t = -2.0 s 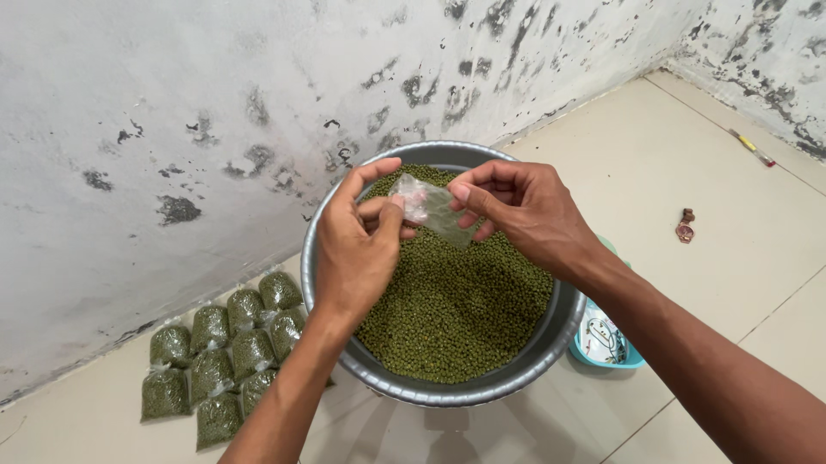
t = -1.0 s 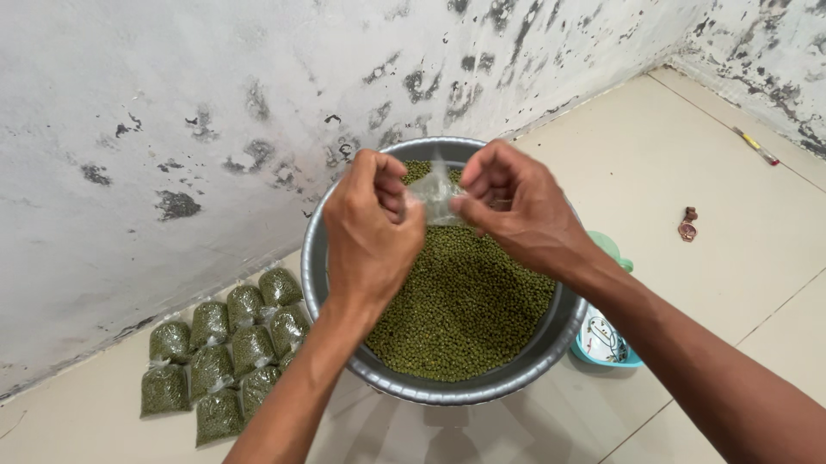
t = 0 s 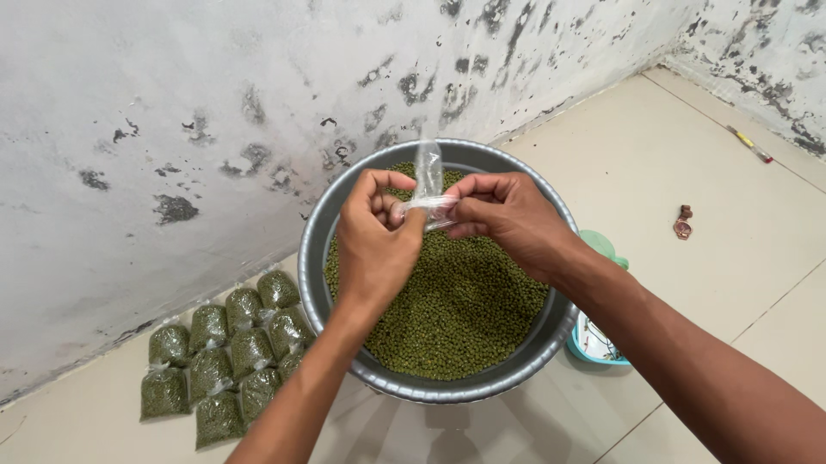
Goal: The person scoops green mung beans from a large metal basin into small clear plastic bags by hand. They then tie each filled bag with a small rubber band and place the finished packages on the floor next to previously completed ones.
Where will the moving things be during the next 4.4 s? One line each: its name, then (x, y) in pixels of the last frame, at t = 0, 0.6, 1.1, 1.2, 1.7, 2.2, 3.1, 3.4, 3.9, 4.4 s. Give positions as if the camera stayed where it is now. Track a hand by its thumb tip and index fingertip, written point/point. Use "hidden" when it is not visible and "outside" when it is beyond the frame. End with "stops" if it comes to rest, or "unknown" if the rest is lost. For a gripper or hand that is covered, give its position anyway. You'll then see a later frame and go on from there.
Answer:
small clear plastic bag: (429, 200) (440, 201) (422, 200) (426, 202) (436, 200) (412, 204) (401, 213) (398, 235) (412, 250) (422, 248)
left hand: (416, 212)/(409, 190) (425, 208)/(412, 192) (404, 207)/(398, 197) (407, 221)/(404, 206) (417, 208)/(413, 200) (388, 221)/(386, 208) (380, 210)/(384, 204) (372, 229)/(381, 219) (383, 245)/(398, 240) (399, 250)/(412, 247)
right hand: (451, 207)/(444, 207) (465, 184)/(458, 175) (430, 199)/(431, 202) (439, 196)/(438, 197) (437, 188)/(436, 200) (424, 199)/(423, 206) (433, 266)/(406, 245) (478, 206)/(466, 200) (465, 207)/(462, 227) (455, 229)/(456, 258)

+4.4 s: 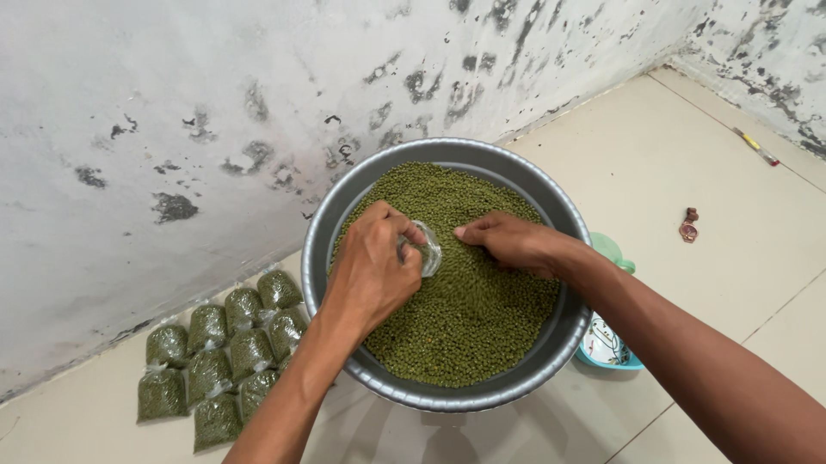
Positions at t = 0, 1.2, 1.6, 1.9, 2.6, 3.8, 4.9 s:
small clear plastic bag: (425, 250) (436, 249) (437, 250) (438, 250) (430, 250) (391, 238) (415, 245)
left hand: (401, 252)/(414, 249) (422, 244)/(437, 228) (430, 246)/(444, 232) (428, 245)/(441, 229) (419, 248)/(431, 229) (368, 235)/(387, 218) (398, 245)/(409, 223)
right hand: (458, 229)/(459, 259) (480, 194)/(449, 217) (479, 194)/(448, 219) (478, 195)/(452, 223) (474, 191)/(451, 220) (501, 192)/(493, 204) (476, 220)/(458, 235)

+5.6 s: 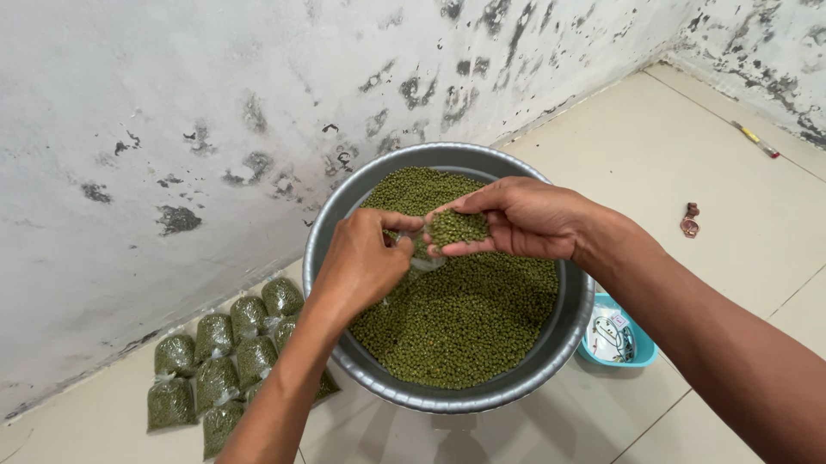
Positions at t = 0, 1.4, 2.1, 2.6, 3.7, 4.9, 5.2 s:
small clear plastic bag: (418, 253) (407, 251) (403, 239) (404, 244) (417, 249) stops
left hand: (405, 247)/(418, 231) (410, 244)/(409, 224) (380, 237)/(394, 226) (382, 246)/(397, 242) (396, 253)/(415, 233) (408, 254)/(415, 225) (409, 255)/(416, 223)
right hand: (459, 195)/(442, 219) (436, 190)/(417, 208) (495, 219)/(500, 241) (468, 282)/(482, 286) (485, 187)/(454, 210) (456, 186)/(431, 218) (456, 187)/(434, 218)

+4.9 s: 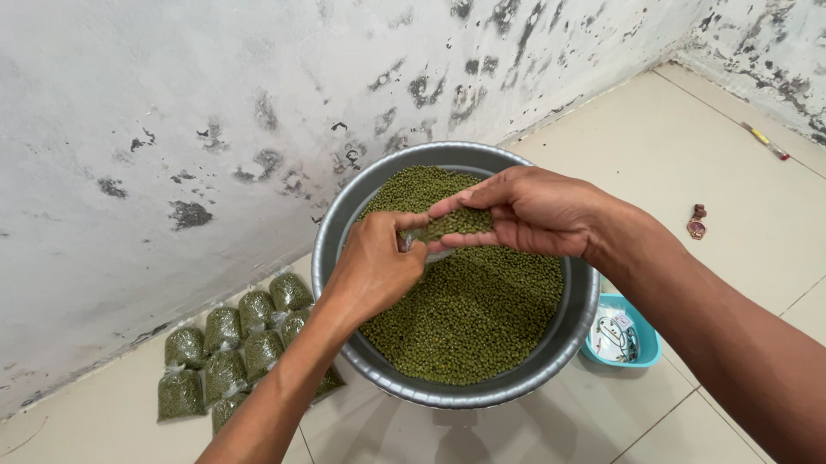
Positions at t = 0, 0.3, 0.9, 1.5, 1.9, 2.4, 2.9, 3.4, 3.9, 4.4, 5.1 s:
small clear plastic bag: (421, 250) (421, 251) (419, 255) (411, 244) (411, 246) (413, 250) (406, 254) (386, 254) stops
left hand: (414, 252)/(422, 223) (416, 253)/(423, 220) (417, 254)/(422, 220) (388, 238)/(407, 217) (390, 236)/(409, 223) (390, 238)/(409, 224) (378, 249)/(394, 234) (364, 248)/(381, 233) (366, 250)/(383, 233) stops
right hand: (464, 184)/(438, 217) (463, 186)/(441, 216) (452, 187)/(433, 212) (472, 188)/(452, 203) (466, 217)/(465, 229) (428, 227)/(435, 239) (429, 214)/(430, 218) (470, 188)/(464, 206) (451, 236)/(459, 258) (451, 263)/(453, 256) (455, 244)/(453, 249)

